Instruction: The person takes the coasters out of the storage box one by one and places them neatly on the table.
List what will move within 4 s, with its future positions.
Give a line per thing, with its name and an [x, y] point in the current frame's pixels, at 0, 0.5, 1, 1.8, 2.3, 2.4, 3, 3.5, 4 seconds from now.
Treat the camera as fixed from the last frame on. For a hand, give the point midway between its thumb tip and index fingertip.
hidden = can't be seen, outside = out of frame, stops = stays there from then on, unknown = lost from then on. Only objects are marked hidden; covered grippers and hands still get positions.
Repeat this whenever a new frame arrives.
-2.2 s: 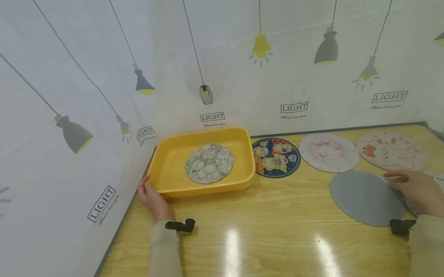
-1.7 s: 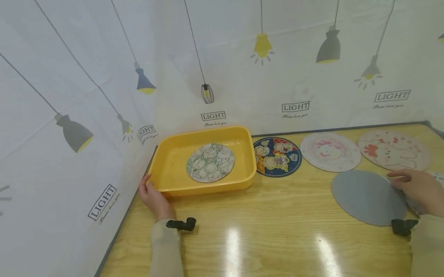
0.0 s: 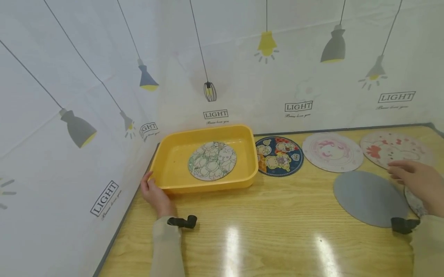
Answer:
right hand: [381, 162] [369, 159] [358, 158] [311, 155] [285, 155] [281, 155] [258, 155] [243, 158] [232, 155]

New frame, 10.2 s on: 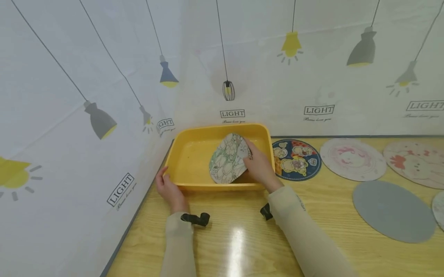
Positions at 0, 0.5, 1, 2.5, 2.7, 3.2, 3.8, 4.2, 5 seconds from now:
round white coaster with green floral drawing: [230, 158] [232, 154] [232, 151] [242, 157] [247, 159] [262, 167] [280, 176] [291, 180] [317, 194]
right hand: [244, 146] [247, 144] [251, 141] [266, 151] [270, 153] [286, 160] [304, 166] [313, 167] [332, 174]

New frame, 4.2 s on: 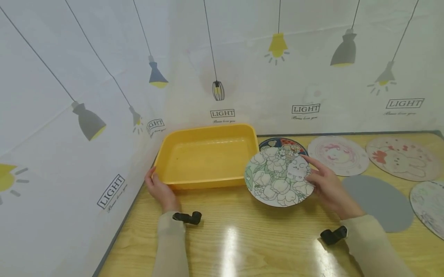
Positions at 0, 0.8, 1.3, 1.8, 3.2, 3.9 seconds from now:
round white coaster with green floral drawing: [280, 177] [305, 190] [308, 196] [307, 204] stops
right hand: [300, 164] [319, 170] [321, 175] [319, 178] [323, 179] [323, 177]

